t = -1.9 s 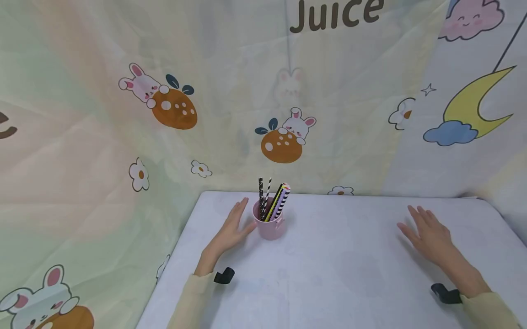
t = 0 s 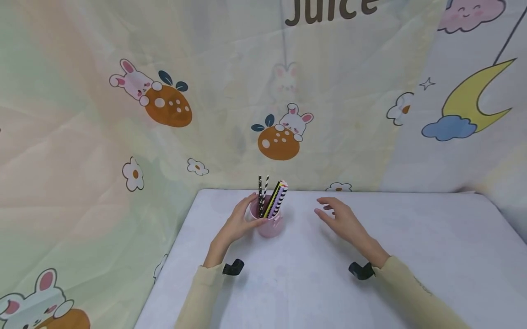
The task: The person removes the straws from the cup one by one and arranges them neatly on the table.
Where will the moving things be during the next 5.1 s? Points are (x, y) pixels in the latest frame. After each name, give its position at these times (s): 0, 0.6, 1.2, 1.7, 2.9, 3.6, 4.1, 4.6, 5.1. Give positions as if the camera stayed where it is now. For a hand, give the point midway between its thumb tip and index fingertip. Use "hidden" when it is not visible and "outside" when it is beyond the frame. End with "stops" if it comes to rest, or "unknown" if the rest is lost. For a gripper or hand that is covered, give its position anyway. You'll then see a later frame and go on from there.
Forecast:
black-and-white striped straw: (279, 202) (279, 202) (279, 200) (279, 199) (283, 189) (315, 165) (318, 182) (328, 203) (329, 204)
right hand: (319, 207) (291, 205) (279, 206) (279, 207) (288, 187) (318, 162) (321, 187) (322, 200) (320, 202)

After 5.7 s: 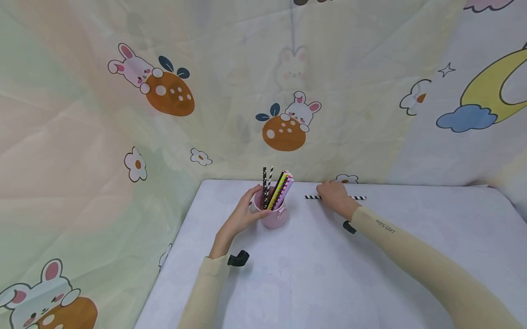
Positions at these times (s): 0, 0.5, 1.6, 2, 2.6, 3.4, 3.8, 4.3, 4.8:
lilac straw: (282, 195) (282, 195) (282, 195) (282, 195) (282, 193) (294, 175) (313, 161) (322, 181) (336, 201)
right hand: (327, 195) (322, 193) (289, 194) (286, 196) (285, 193) (302, 168) (322, 155) (321, 179) (327, 199)

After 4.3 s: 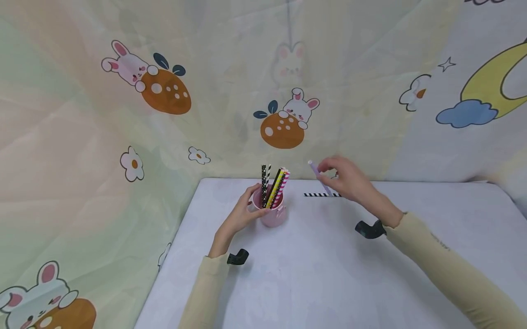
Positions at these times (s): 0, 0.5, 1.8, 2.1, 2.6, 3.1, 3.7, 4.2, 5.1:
lilac straw: (321, 179) (336, 198) stops
right hand: (320, 177) (326, 197) (324, 200) (324, 199) (324, 195) (297, 192) (285, 187) (282, 190) (287, 180)

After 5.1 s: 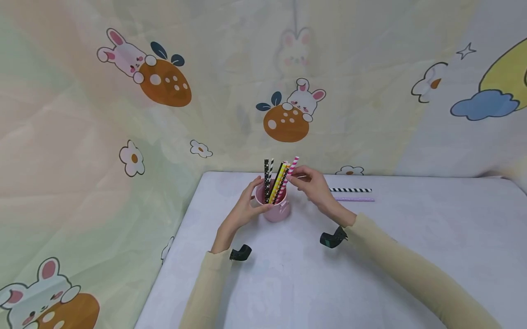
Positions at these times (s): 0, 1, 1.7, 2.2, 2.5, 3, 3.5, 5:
pink-and-white striped straw: (287, 179) (311, 152) (323, 175) (341, 206) (346, 209) stops
right hand: (290, 176) (318, 146) (321, 173) (330, 204) (334, 207) (332, 210) (332, 210) (300, 187)

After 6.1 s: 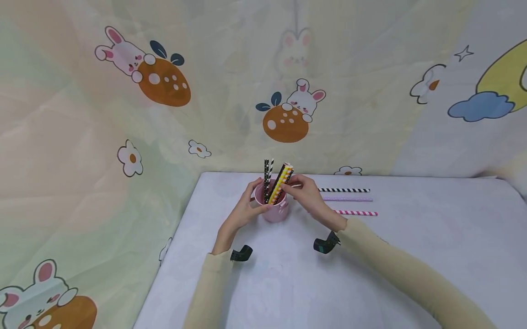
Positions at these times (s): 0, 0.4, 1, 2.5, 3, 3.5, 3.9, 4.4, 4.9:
orange-and-white striped straw: (282, 186) (282, 185) (285, 180) (311, 153) (324, 196) (345, 225) stops
right hand: (285, 185) (285, 184) (289, 177) (315, 147) (317, 194) (334, 224) stops

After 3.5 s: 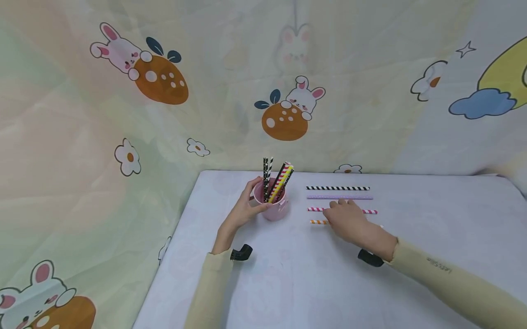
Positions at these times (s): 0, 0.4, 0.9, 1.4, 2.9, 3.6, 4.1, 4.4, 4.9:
right hand: (334, 223) (335, 224) (333, 223) (333, 223) (315, 210) (292, 182) (284, 181) (283, 181) (286, 178)

